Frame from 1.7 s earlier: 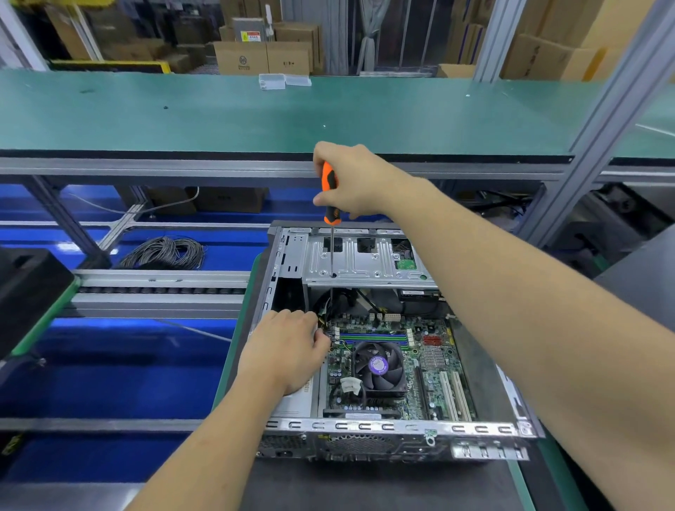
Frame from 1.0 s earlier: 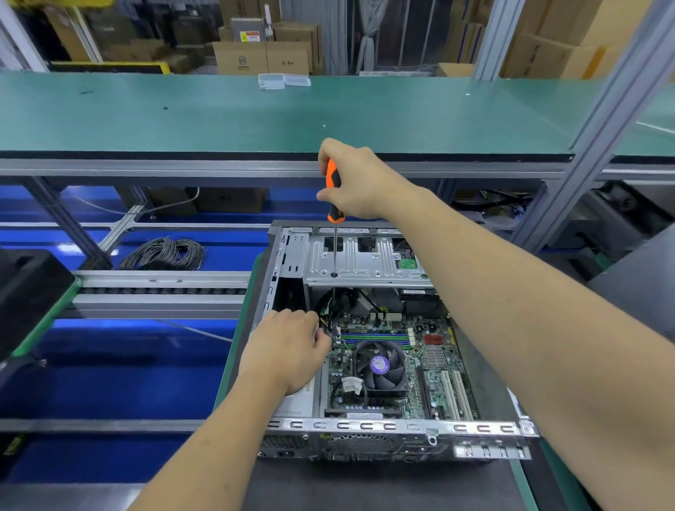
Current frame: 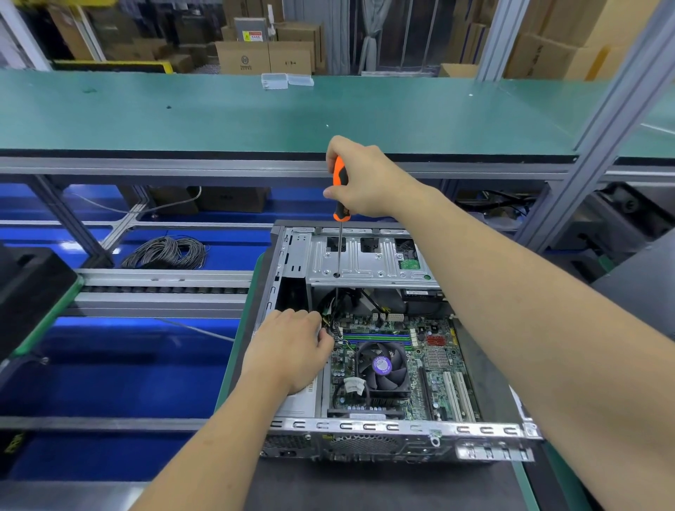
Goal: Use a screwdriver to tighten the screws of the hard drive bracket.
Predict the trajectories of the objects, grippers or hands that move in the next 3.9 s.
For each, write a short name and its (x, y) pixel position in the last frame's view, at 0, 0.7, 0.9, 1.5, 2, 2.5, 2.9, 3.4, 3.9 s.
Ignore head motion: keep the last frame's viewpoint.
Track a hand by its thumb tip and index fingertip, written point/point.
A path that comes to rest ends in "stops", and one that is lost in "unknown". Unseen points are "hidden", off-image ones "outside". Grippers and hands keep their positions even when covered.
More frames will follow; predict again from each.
orange and black screwdriver: (342, 213) (342, 214) (343, 214) (342, 214) (342, 216) (340, 218) (338, 218) (339, 218) (328, 230)
right hand: (325, 191)/(333, 172) (326, 191)/(334, 173) (326, 191)/(334, 173) (328, 192)/(334, 175) (328, 194)/(335, 176) (310, 170)/(347, 177) (326, 190)/(322, 186) (328, 195)/(329, 185) (318, 209)/(325, 186)

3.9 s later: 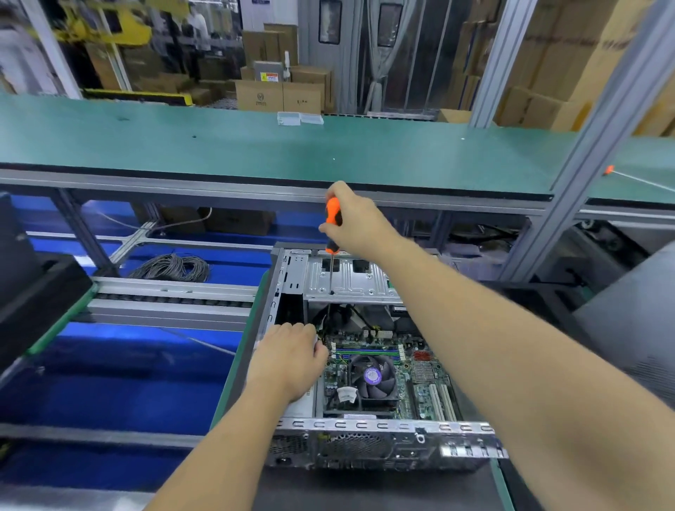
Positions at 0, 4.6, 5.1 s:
right hand: (323, 228)/(330, 209) (330, 236)/(334, 192) (318, 184)/(351, 204)

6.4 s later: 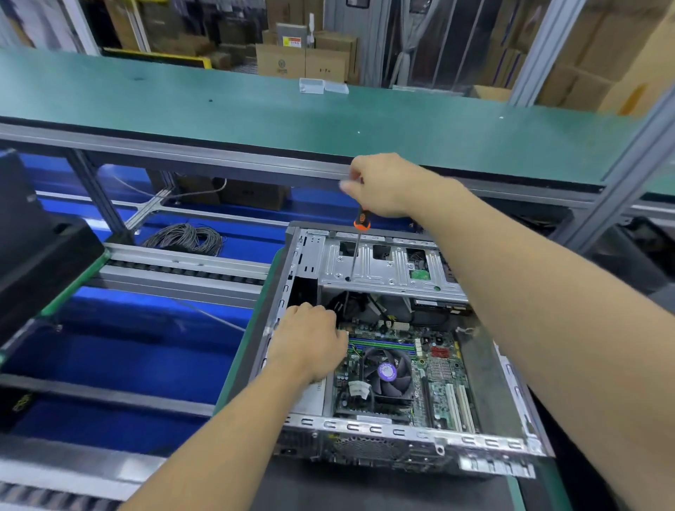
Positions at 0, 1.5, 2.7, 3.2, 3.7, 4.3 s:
right hand: (345, 185)/(359, 193) (351, 197)/(361, 193) (350, 196)/(367, 193) (339, 187)/(373, 188) (338, 181)/(350, 160) (347, 179)/(352, 162)

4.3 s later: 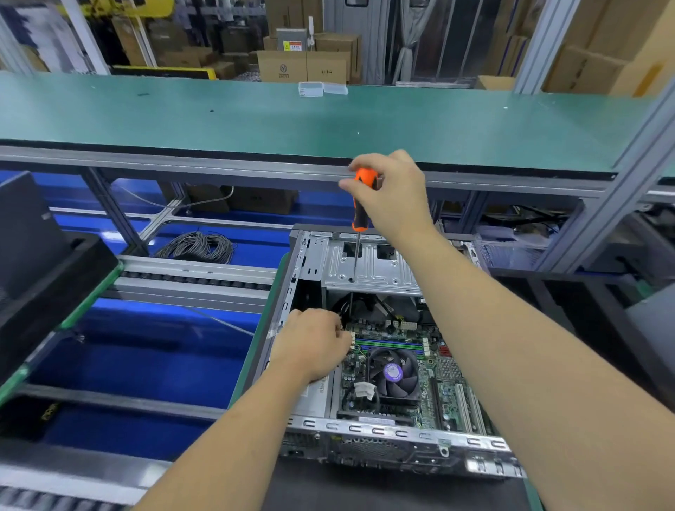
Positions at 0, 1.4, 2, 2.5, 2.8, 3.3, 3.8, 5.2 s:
orange and black screwdriver: (360, 223) (354, 220) (360, 210) (353, 206) (357, 190) (378, 145) (380, 136) (393, 209)
left hand: (339, 327)/(329, 343) (340, 326)/(332, 340) (350, 335)/(347, 338) (353, 354)/(351, 369) (352, 348)/(353, 363) (366, 322)/(373, 319) (336, 294)/(356, 295) (314, 316)/(317, 330)
right hand: (343, 182)/(347, 165) (350, 193)/(343, 189) (347, 210)/(353, 168) (349, 216)/(345, 159) (350, 200)/(350, 132) (367, 157)/(382, 70) (371, 145)/(387, 62) (378, 214)/(396, 159)

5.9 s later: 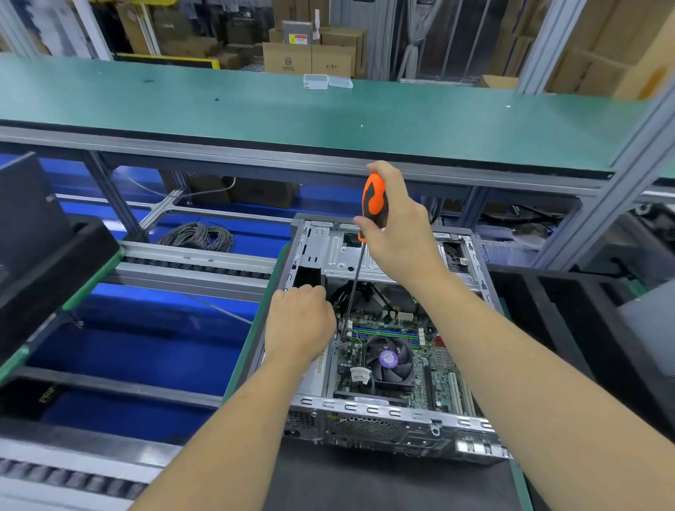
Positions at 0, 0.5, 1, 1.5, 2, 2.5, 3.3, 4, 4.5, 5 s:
orange and black screwdriver: (370, 216) (358, 220) (350, 223) (346, 224) (344, 225) (343, 224) (347, 215) (351, 221) stops
left hand: (315, 302)/(314, 317) (315, 301)/(315, 317) (315, 301)/(314, 316) (316, 300)/(315, 317) (316, 300)/(315, 316) (316, 300)/(316, 316) (317, 299)/(316, 314) (317, 300)/(317, 315) (317, 300)/(317, 315) (350, 302)/(346, 304)
right hand: (356, 222)/(368, 169) (346, 226)/(355, 172) (338, 229)/(343, 175) (334, 230)/(338, 178) (333, 232)/(335, 179) (332, 231)/(332, 178) (334, 224)/(340, 165) (340, 229)/(345, 173) (341, 228)/(346, 174) (339, 230)/(344, 179)

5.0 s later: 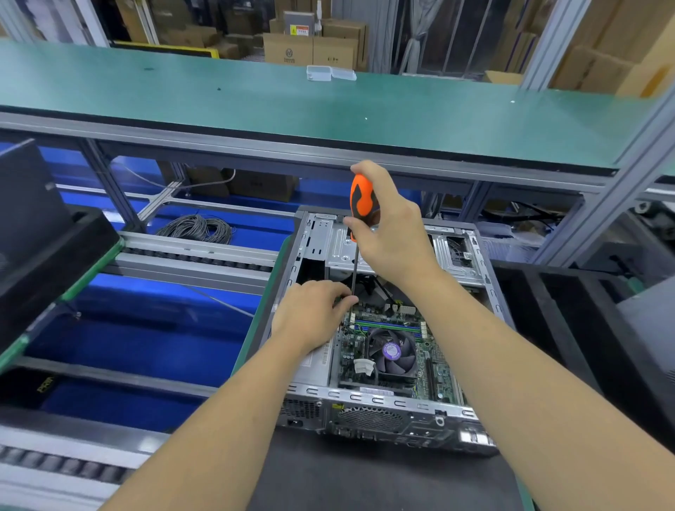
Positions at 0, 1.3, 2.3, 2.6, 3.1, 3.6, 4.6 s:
orange and black screwdriver: (359, 215) (361, 211) (384, 235) (388, 237) (371, 240) (369, 240) (375, 240)
left hand: (355, 295)/(350, 297) (356, 286)/(343, 308) (361, 286)/(360, 290) (364, 285)/(365, 288) (361, 287)/(354, 299) stops
right hand: (347, 221)/(353, 170) (349, 218)/(358, 163) (373, 182)/(409, 195) (379, 187)/(412, 202) (376, 219)/(360, 212) (345, 212)/(382, 199) (356, 213)/(378, 203)

